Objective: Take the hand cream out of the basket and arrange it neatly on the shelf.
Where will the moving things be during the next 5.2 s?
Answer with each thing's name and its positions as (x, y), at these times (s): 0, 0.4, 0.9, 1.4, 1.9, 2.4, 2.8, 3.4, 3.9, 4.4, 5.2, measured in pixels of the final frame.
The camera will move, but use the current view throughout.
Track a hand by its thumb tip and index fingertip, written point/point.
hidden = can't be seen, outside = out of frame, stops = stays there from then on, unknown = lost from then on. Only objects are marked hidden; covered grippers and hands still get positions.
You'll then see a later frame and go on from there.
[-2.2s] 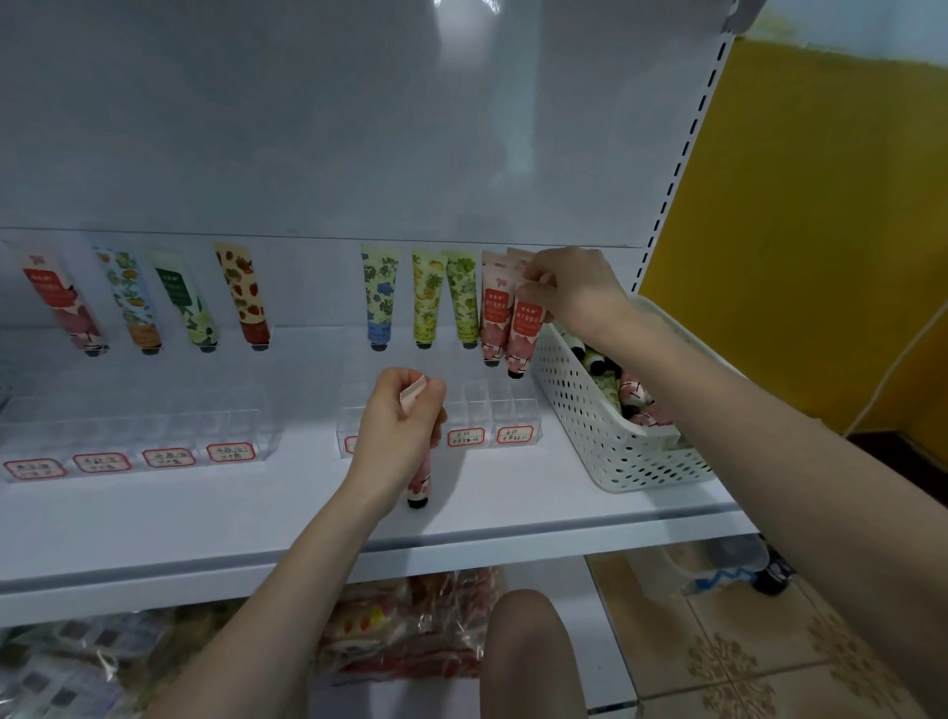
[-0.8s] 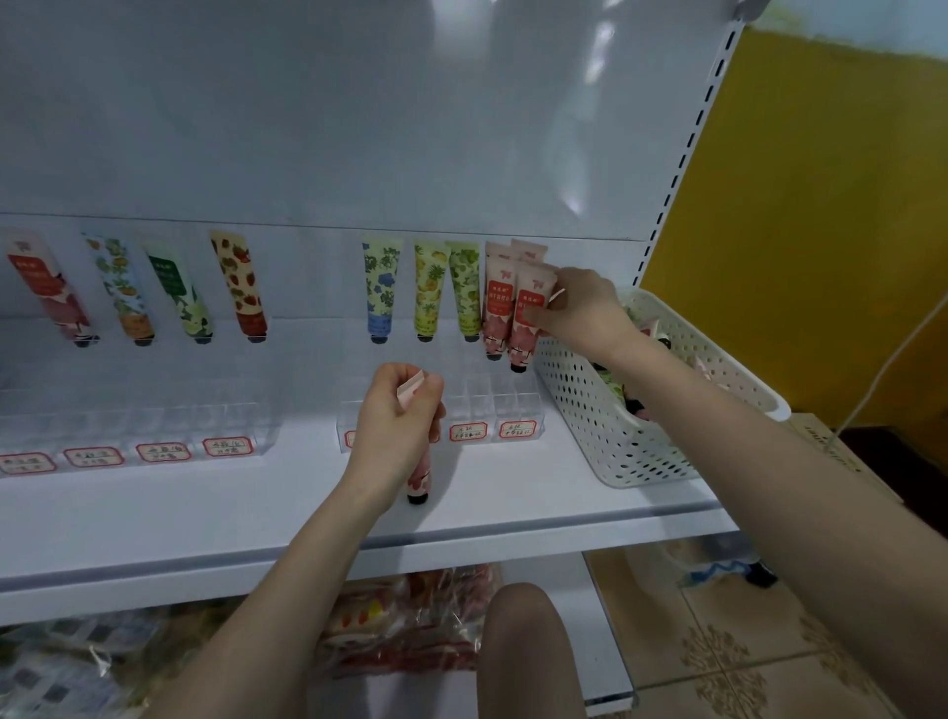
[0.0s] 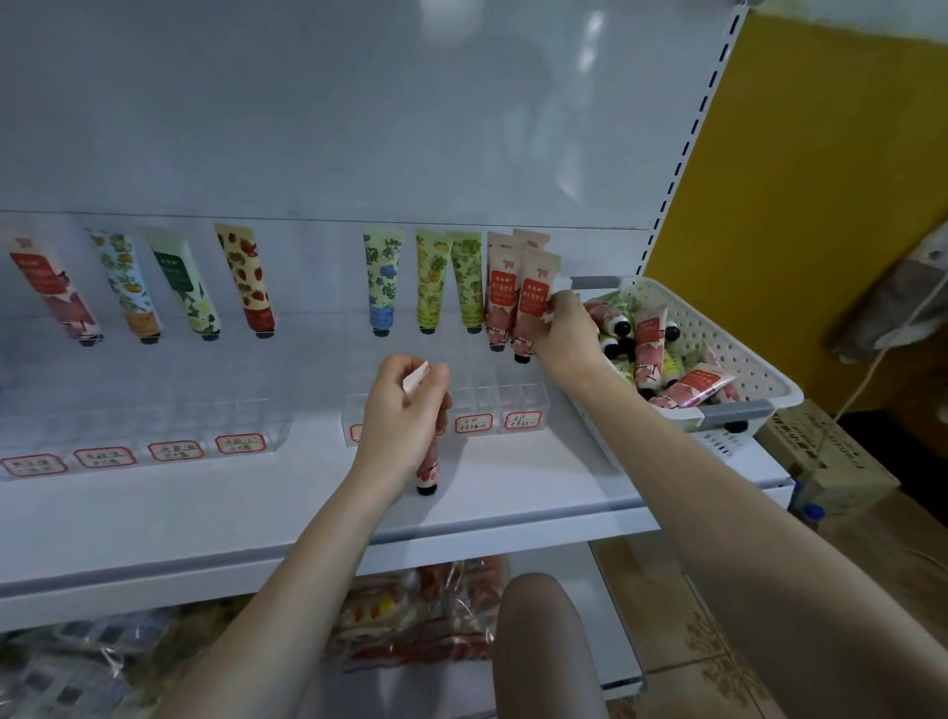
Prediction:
pink hand cream tube: (533, 302) (531, 303) (539, 306) (535, 304) (534, 323) (534, 310) (535, 305) (554, 298) stops
pink hand cream tube: (425, 434) (427, 433) (425, 435) (426, 435) (427, 433) (429, 431) (430, 430) (436, 385) (481, 372) (519, 290) (500, 312)
left hand: (441, 359)/(437, 368) (442, 357)/(439, 365) (436, 359)/(434, 362) (436, 359)/(435, 366) (439, 359)/(435, 364) (444, 355)/(440, 366) (445, 355)/(443, 362) (440, 319)/(444, 325) (507, 315)/(490, 300) (461, 458)/(453, 480) (457, 463)/(454, 476)
right hand: (531, 310)/(538, 309) (522, 316)/(535, 307) (530, 315)/(537, 313) (522, 315)/(534, 310) (532, 336)/(538, 320) (529, 323)/(533, 328) (531, 323)/(529, 330) (522, 353)/(511, 358) (479, 413)/(488, 408) (506, 303)/(517, 321) (495, 318)/(511, 341)

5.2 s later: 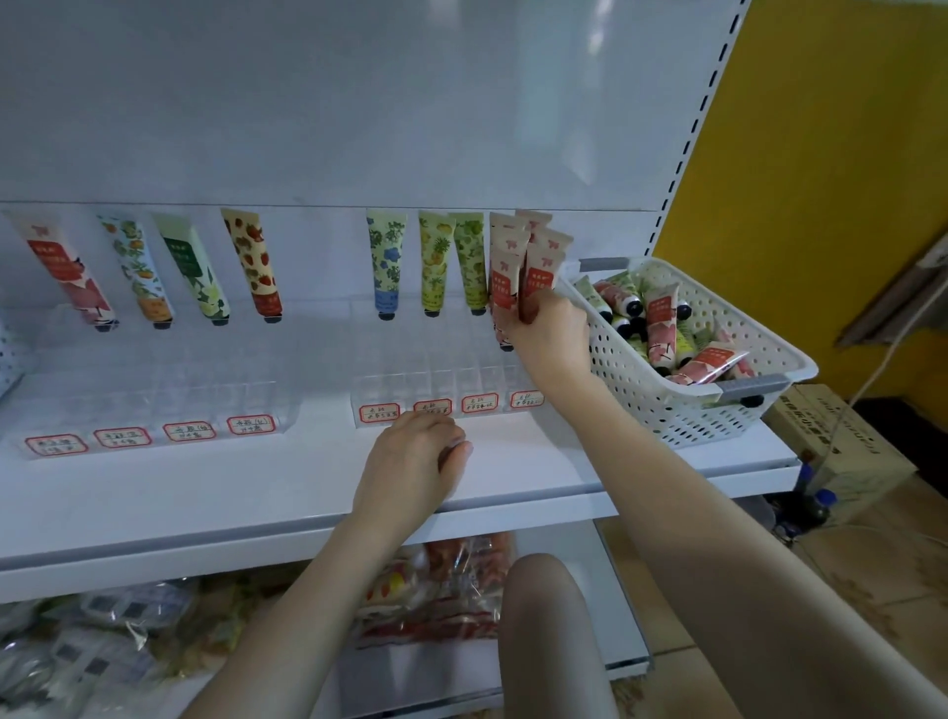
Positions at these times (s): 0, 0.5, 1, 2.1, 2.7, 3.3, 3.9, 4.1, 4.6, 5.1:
left hand: (461, 443)/(459, 456) (460, 441)/(455, 458) (460, 443)/(459, 454) (460, 447)/(458, 454) (465, 440)/(463, 452) (462, 440)/(462, 453) (461, 444)/(462, 456) (462, 441)/(463, 456) (500, 429)/(495, 432) (675, 303)/(647, 300)
right hand: (499, 300)/(515, 324) (515, 292)/(525, 319) (510, 293)/(521, 310) (481, 184)/(478, 170) (487, 207)/(474, 206) (484, 214)/(474, 216) (484, 197)/(471, 202) (494, 185)/(481, 190) (693, 252)/(678, 254) (732, 329)/(751, 348)

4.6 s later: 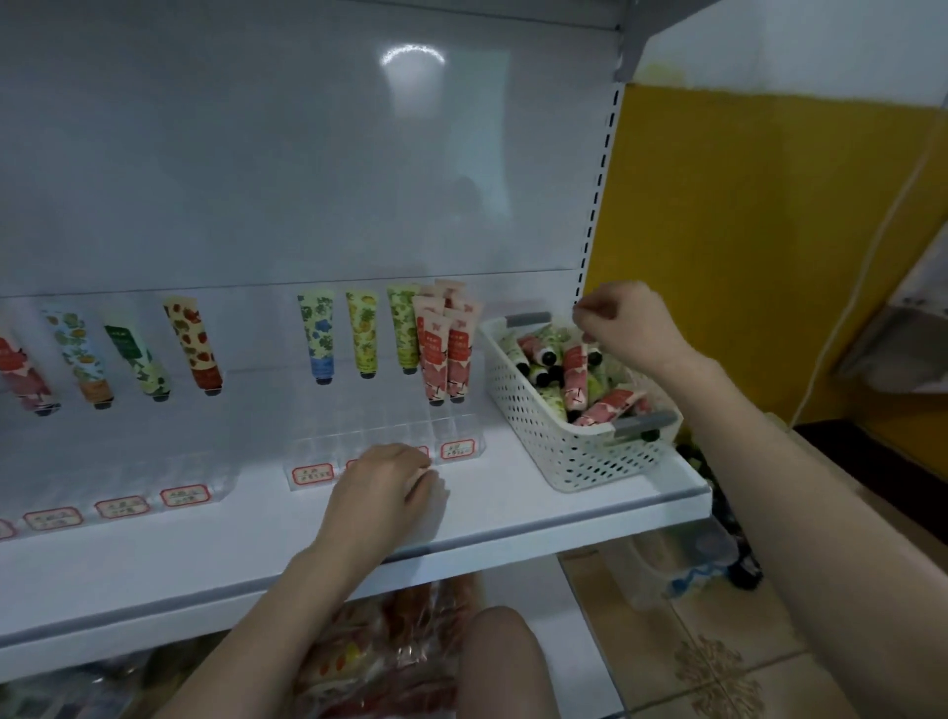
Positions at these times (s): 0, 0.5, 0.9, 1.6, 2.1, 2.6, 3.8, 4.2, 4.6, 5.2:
pink hand cream tube: hidden hidden hidden hidden (552, 290) (505, 234) (258, 401) (265, 390) (270, 385) (280, 392)
green leaf-patterned hand cream tube: hidden hidden hidden hidden (562, 333) (523, 325) (293, 467) (298, 455) (301, 448) (310, 454)
green leaf-patterned hand cream tube: hidden hidden hidden hidden (607, 320) (611, 275) (405, 342) (379, 269) (365, 215) (377, 273)
left hand: (426, 480)/(422, 483) (577, 351)/(556, 350) (550, 341)/(541, 353) (566, 342)/(549, 316) (567, 317)/(544, 306) (543, 259)/(531, 254) (300, 410)/(284, 405) (304, 402)/(292, 396) (308, 397)/(296, 390) (316, 404)/(304, 394)
right hand: (579, 309)/(571, 311) (629, 371)/(647, 387) (627, 363)/(638, 375) (600, 339)/(607, 344) (613, 334)/(622, 336) (587, 303)/(599, 292) (412, 346)/(413, 334) (393, 245)/(396, 240) (400, 165)/(395, 172) (387, 226)/(384, 241)

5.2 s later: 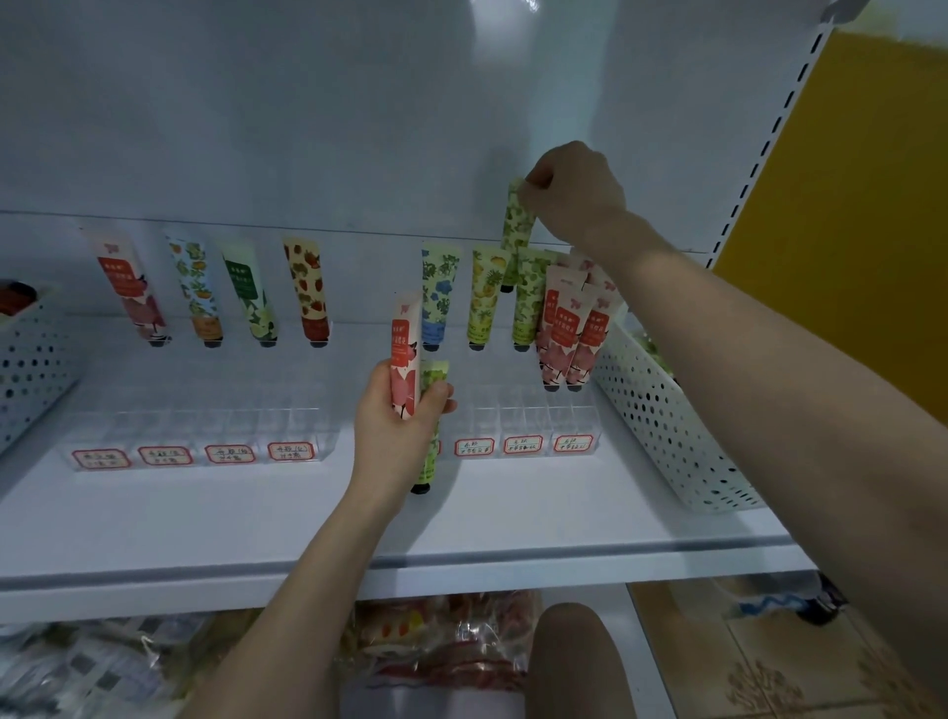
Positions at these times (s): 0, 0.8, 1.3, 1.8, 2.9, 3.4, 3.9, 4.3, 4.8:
yellow-green pineapple hand cream tube: (484, 298) (484, 298) (484, 298) (484, 298) (484, 298) (484, 298) (484, 298) (455, 359) (488, 277)
green leaf-patterned hand cream tube: (517, 234) (502, 274) (503, 281) (508, 290) (497, 299) (508, 298) (512, 310) stops
right hand: (532, 179)/(524, 197) (505, 217)/(511, 214) (510, 224)/(512, 223) (514, 241)/(524, 245) (488, 258)/(494, 255) (507, 259)/(516, 259) (510, 220)/(507, 219) (467, 357)/(439, 337) (486, 273)/(491, 242)

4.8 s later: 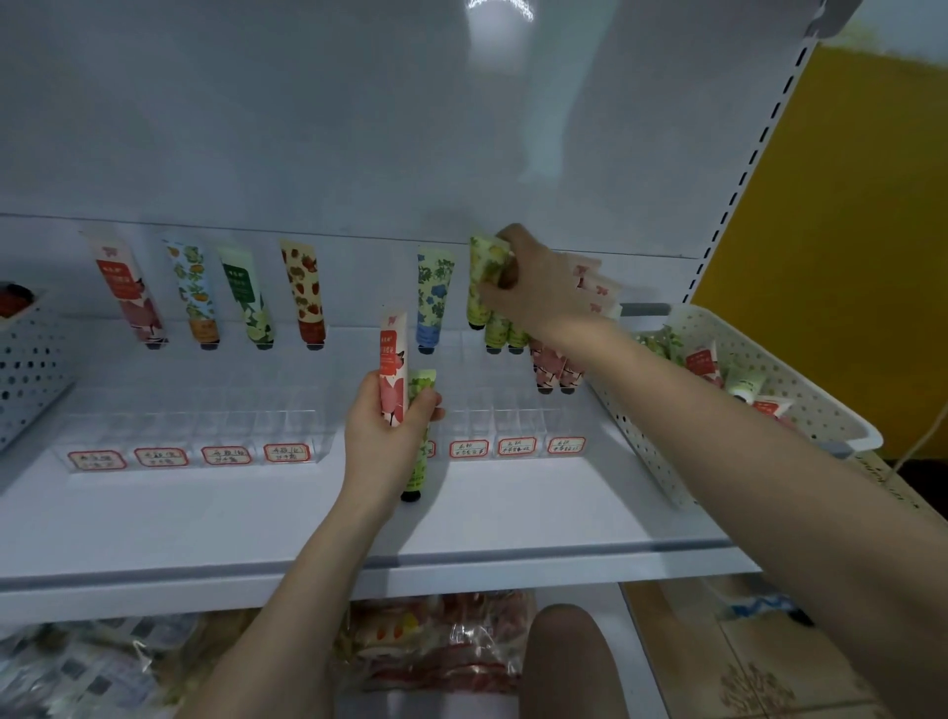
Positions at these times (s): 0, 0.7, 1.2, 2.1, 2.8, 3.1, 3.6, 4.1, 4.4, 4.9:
yellow-green pineapple hand cream tube: (483, 282) (475, 301) (476, 303) stops
pink hand cream tube: (393, 369) (389, 367) (388, 366) (399, 316) (434, 329) (414, 353) (448, 423) (422, 423) stops
green leaf-patterned hand cream tube: (419, 437) (416, 438) (417, 438) (451, 397) (488, 429) (525, 361) (537, 285) (525, 312) stops
left hand: (428, 384)/(420, 378) (424, 385)/(414, 377) (424, 384)/(415, 376) (454, 354)/(436, 335) (471, 355)/(464, 354) (461, 377)/(444, 389) (460, 433)/(448, 450) (437, 431)/(430, 448) stops
right hand: (481, 277)/(485, 247) (485, 252)/(483, 255) (491, 238)/(486, 238) (509, 347)/(500, 359) (481, 440)/(492, 447) (516, 372)/(525, 347) (554, 249)/(551, 232) (532, 273)/(533, 268) (539, 274)/(544, 282) (538, 262)/(544, 272)

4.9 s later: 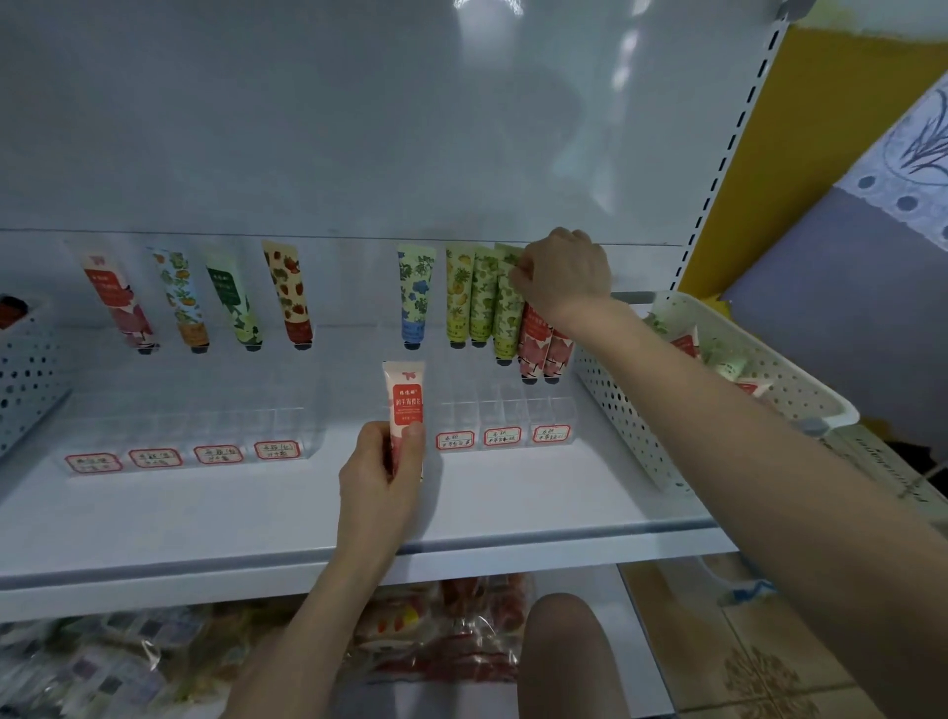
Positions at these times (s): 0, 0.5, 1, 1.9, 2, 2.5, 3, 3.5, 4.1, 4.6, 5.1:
pink hand cream tube: (407, 415) (406, 414) (406, 415) (438, 393) (470, 377) (599, 343) (572, 343) (568, 344) (570, 350) (570, 349) (567, 359)
left hand: (417, 421)/(416, 443) (419, 420)/(417, 440) (417, 420)/(416, 442) (446, 406)/(450, 416) (481, 391)/(481, 405) (505, 470)/(507, 474) (506, 482)/(502, 494) (508, 481)/(503, 491) (506, 483)/(501, 495) (511, 483)/(503, 499) (510, 477)/(507, 479)
right hand: (515, 254)/(524, 264) (521, 260)/(527, 275) (519, 258)/(526, 274) (547, 220)/(539, 247) (530, 252)/(526, 277) (620, 289)/(620, 296) (602, 296)/(601, 309) (592, 296)/(594, 302) (591, 322)/(590, 326) (588, 325)/(600, 323) (537, 291)/(549, 295)

